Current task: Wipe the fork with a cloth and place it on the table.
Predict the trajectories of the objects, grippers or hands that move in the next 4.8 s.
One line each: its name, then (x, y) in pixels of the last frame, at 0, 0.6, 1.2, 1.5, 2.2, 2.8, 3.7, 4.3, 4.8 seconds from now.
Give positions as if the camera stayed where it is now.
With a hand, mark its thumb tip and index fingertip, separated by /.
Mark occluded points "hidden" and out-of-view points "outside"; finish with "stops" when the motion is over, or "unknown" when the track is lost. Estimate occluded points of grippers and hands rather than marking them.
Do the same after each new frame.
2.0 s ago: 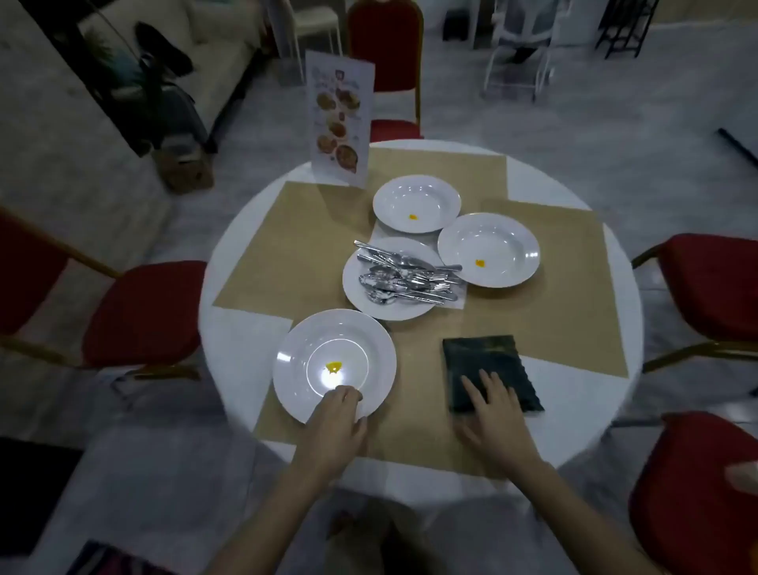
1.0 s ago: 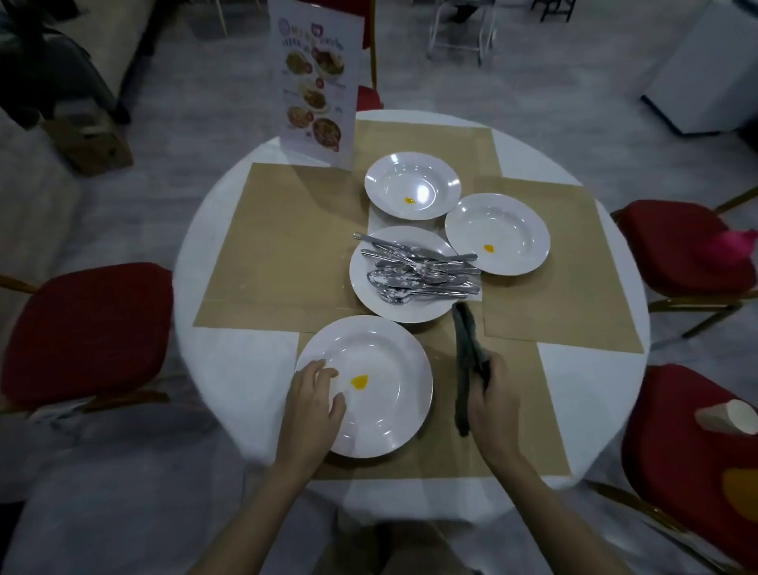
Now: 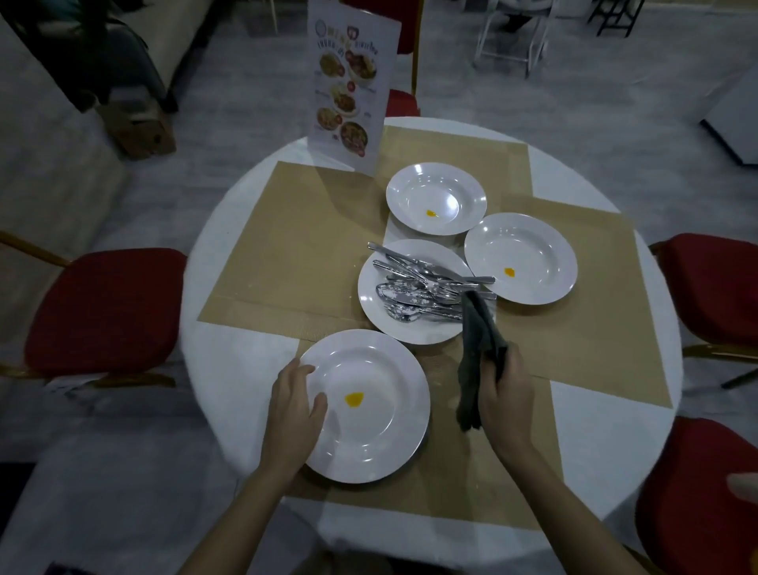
dark green cloth: (478, 356) (454, 316) (485, 322) (472, 324) (482, 317) (480, 313) (482, 377) (501, 388) (524, 389)
silver fork: hidden hidden hidden hidden (419, 286) (423, 278) (482, 396) (513, 407) (534, 404)
left hand: (321, 389)/(314, 366) (364, 325)/(366, 312) (408, 305)/(411, 298) (396, 285)/(415, 267) (411, 293)/(407, 289) (420, 284)/(423, 295) (481, 407)/(488, 402) (505, 410)/(510, 419) (530, 418)/(526, 426)
right hand: (489, 355)/(483, 361) (475, 308)/(469, 306) (502, 312)/(494, 313) (469, 320)/(474, 317) (483, 300)/(489, 293) (485, 294)/(487, 290) (483, 368)/(472, 376) (506, 370)/(495, 383) (527, 371)/(517, 379)

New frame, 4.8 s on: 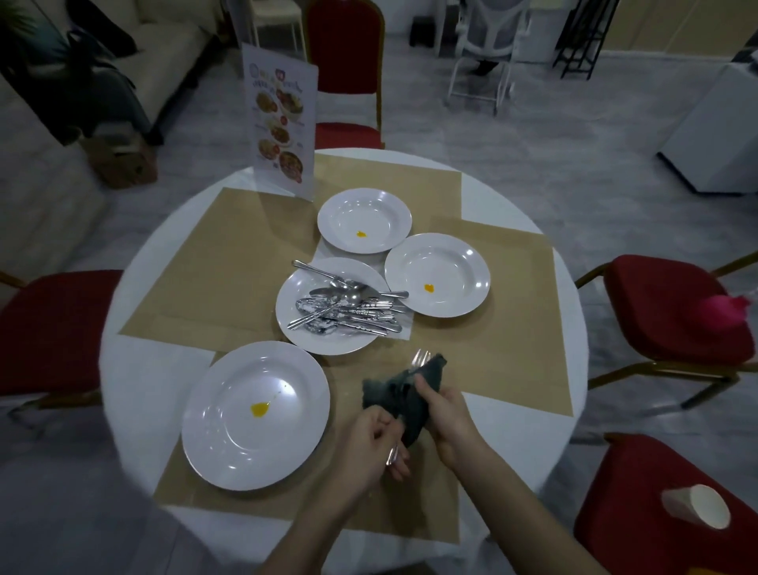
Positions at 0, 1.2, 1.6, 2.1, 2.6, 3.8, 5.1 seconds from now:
dark green cloth: (405, 394) (400, 395) (402, 404) (411, 411) (406, 458) (450, 458) (369, 365)
silver fork: (406, 407) (405, 405) (387, 401) (414, 404) (396, 408) (376, 397) (390, 465)
left hand: (399, 419)/(399, 428) (400, 427)/(400, 439) (384, 414)/(393, 414) (371, 391)/(373, 415) (395, 376)/(391, 394) (378, 380)/(380, 394) (310, 348)/(310, 348)
right hand: (412, 377)/(406, 385) (405, 381)/(392, 395) (399, 395)/(389, 400) (413, 395)/(403, 393) (404, 438)/(397, 435) (449, 441)/(443, 440) (374, 350)/(370, 345)

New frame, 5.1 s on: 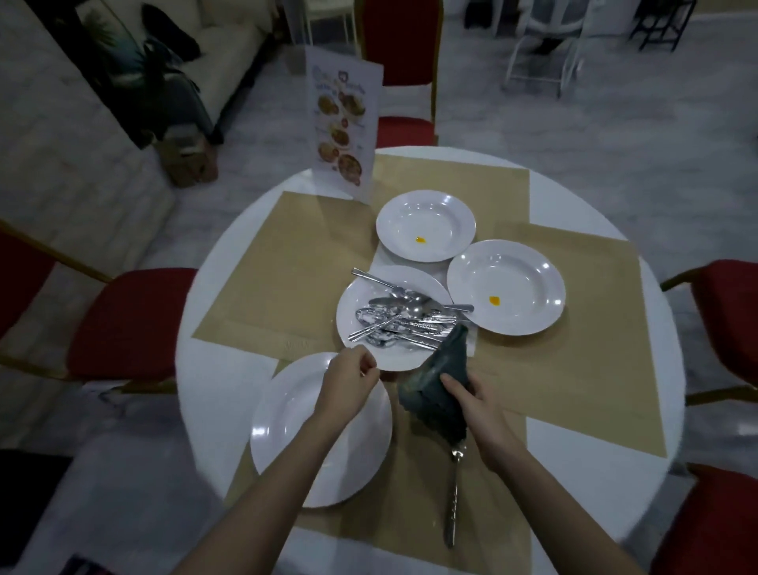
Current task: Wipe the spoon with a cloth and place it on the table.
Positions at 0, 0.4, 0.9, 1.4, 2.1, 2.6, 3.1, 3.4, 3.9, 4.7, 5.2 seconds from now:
dark green cloth: (436, 389) (431, 386) (421, 358) (467, 392) (477, 406) (490, 384) (507, 386) (511, 391) (498, 393) (495, 426) (510, 440)
silver spoon: (388, 318) (397, 317) (401, 312) (445, 362) (485, 412) (495, 424) (505, 428) (515, 440) (517, 431) (504, 423) (523, 438)
left hand: (374, 365)/(373, 365) (365, 331)/(372, 323) (389, 342)/(383, 358) (433, 396)/(436, 410) (476, 439)/(476, 458) (487, 448)/(490, 470) (491, 446)/(498, 470) (504, 462)/(507, 485) (505, 446)/(511, 465) (489, 454)/(495, 472) (463, 402)/(465, 421)
right hand: (442, 374)/(437, 367) (437, 374)/(437, 363) (433, 346)/(426, 340) (485, 377)/(467, 370) (477, 391)/(470, 397) (498, 369)/(493, 373) (505, 372)/(503, 375) (511, 375)/(508, 377) (513, 367)/(505, 375) (511, 422)/(488, 412) (522, 417)/(505, 408)

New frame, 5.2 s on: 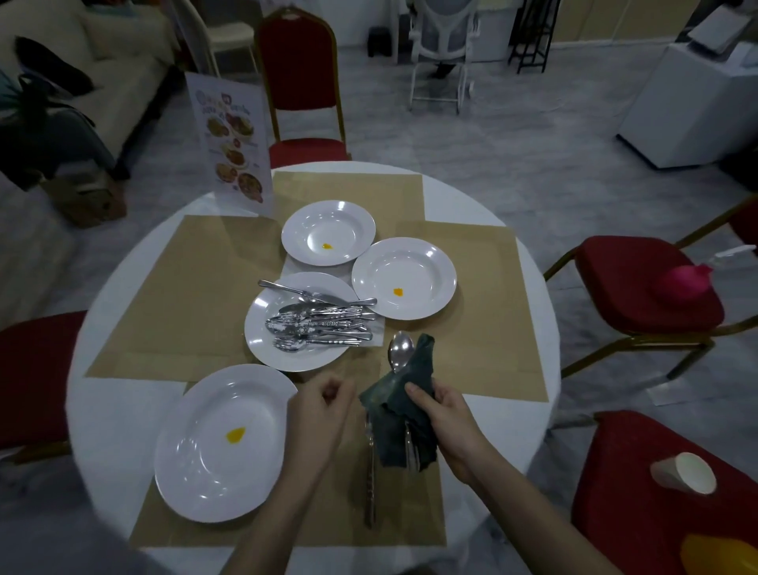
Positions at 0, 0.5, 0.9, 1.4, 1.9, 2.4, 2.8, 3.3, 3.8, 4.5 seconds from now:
dark green cloth: (400, 407) (389, 430) (394, 438) (392, 449) (412, 456) (403, 453) (400, 462) (473, 482) (468, 470) (383, 404)
silver spoon: (406, 401) (387, 416) (379, 399) (367, 393) (397, 412) (393, 411) (386, 419) (411, 453) (414, 457) (408, 463)
left hand: (351, 379)/(354, 396) (378, 387)/(382, 400) (381, 387)/(384, 399) (362, 377)/(364, 391) (398, 400)/(398, 417) (395, 403)/(397, 419) (387, 412)/(389, 428) (413, 435)/(408, 450) (413, 443)/(411, 443) (329, 393)/(327, 406)
right hand: (406, 383)/(395, 379) (385, 404)/(377, 407) (385, 414)/(377, 414) (382, 421)/(377, 423) (405, 426)/(397, 427) (396, 422)/(390, 422) (390, 433)/(383, 431) (477, 453)/(468, 459) (474, 440)/(462, 444) (385, 377)/(378, 381)

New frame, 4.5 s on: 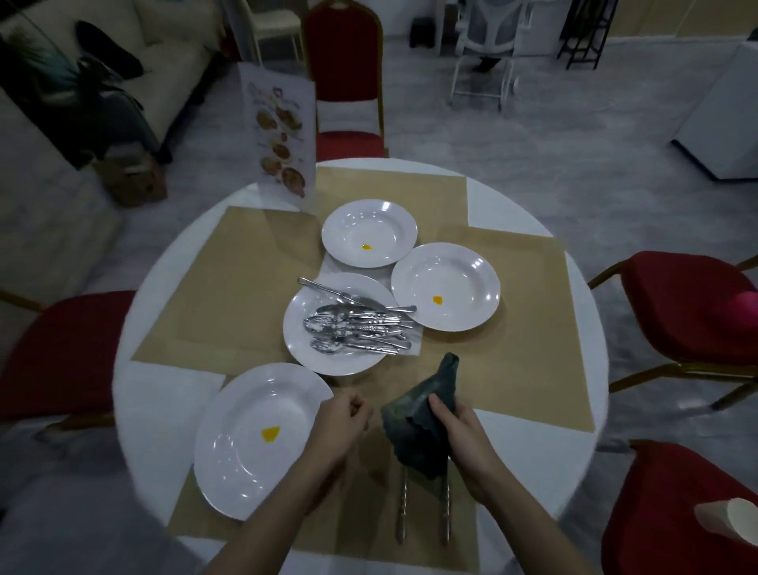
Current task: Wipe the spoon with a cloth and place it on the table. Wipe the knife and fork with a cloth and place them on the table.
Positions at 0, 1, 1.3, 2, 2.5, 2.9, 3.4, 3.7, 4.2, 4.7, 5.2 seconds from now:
dark green cloth: (423, 421) (403, 395) (401, 394) (362, 398) (402, 386) (444, 385) (443, 386) (413, 398) (413, 405) (491, 379) (441, 405)
silver table knife: hidden (365, 323) (358, 325) (322, 330) (398, 393) (434, 409) (434, 414) (414, 405) (415, 411) (401, 424) (427, 444)
left hand: (366, 402)/(364, 415) (375, 337)/(380, 338) (365, 331)/(378, 328) (295, 322)/(299, 326) (373, 423)/(385, 431) (423, 428)/(426, 443) (425, 429)/(429, 446) (405, 428)/(408, 444) (403, 441)/(403, 460) (383, 460)/(384, 482) (418, 470)/(419, 491)
right hand: (427, 394)/(418, 395) (414, 372)/(411, 370) (413, 370)/(408, 369) (376, 370)/(371, 369) (408, 369)/(401, 367) (453, 361)/(448, 365) (452, 360)/(449, 367) (417, 379)/(411, 383) (417, 382)/(412, 389) (503, 359)/(498, 362) (457, 377)/(450, 382)

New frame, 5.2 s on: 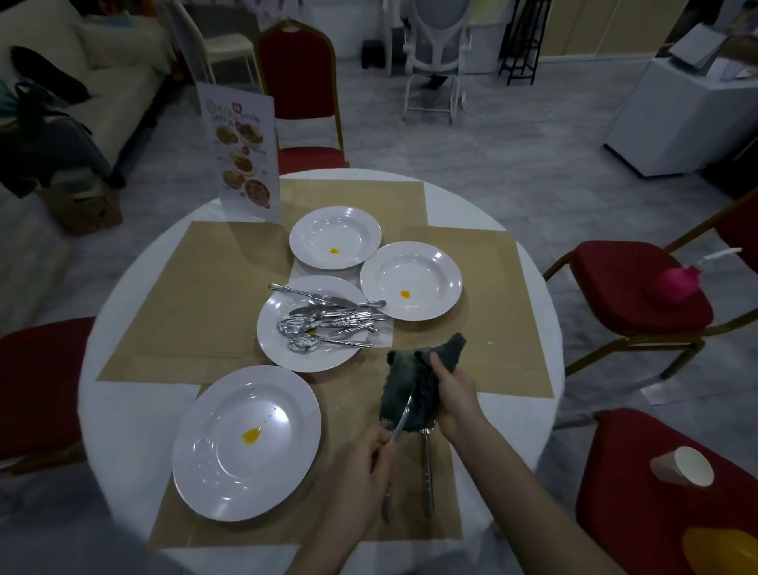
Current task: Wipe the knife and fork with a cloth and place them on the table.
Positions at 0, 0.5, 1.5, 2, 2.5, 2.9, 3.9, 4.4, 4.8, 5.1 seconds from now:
dark green cloth: (415, 383) (404, 392) (392, 402) (393, 436) (397, 455) (387, 480) (419, 507) (435, 479) (406, 455) (325, 423)
silver table knife: (404, 416) (377, 392) (397, 396) (397, 417) (378, 398) (367, 420) (343, 397) (360, 462) (357, 469) (357, 469)
left hand: (397, 440)/(400, 458) (357, 406)/(367, 417) (383, 424)/(394, 429) (390, 385)/(398, 391) (372, 378)/(378, 397) (366, 405)/(368, 424) (345, 401)/(348, 417) (363, 469)/(354, 474) (344, 462)/(343, 479) (233, 456)/(239, 465)
right hand: (427, 355)/(421, 361) (417, 363)/(401, 371) (391, 382)/(381, 393) (385, 402)/(377, 411) (384, 419)/(380, 423) (377, 447)/(371, 453) (400, 471)/(400, 485) (439, 455)/(431, 449) (408, 439)/(404, 423) (326, 429)/(319, 424)

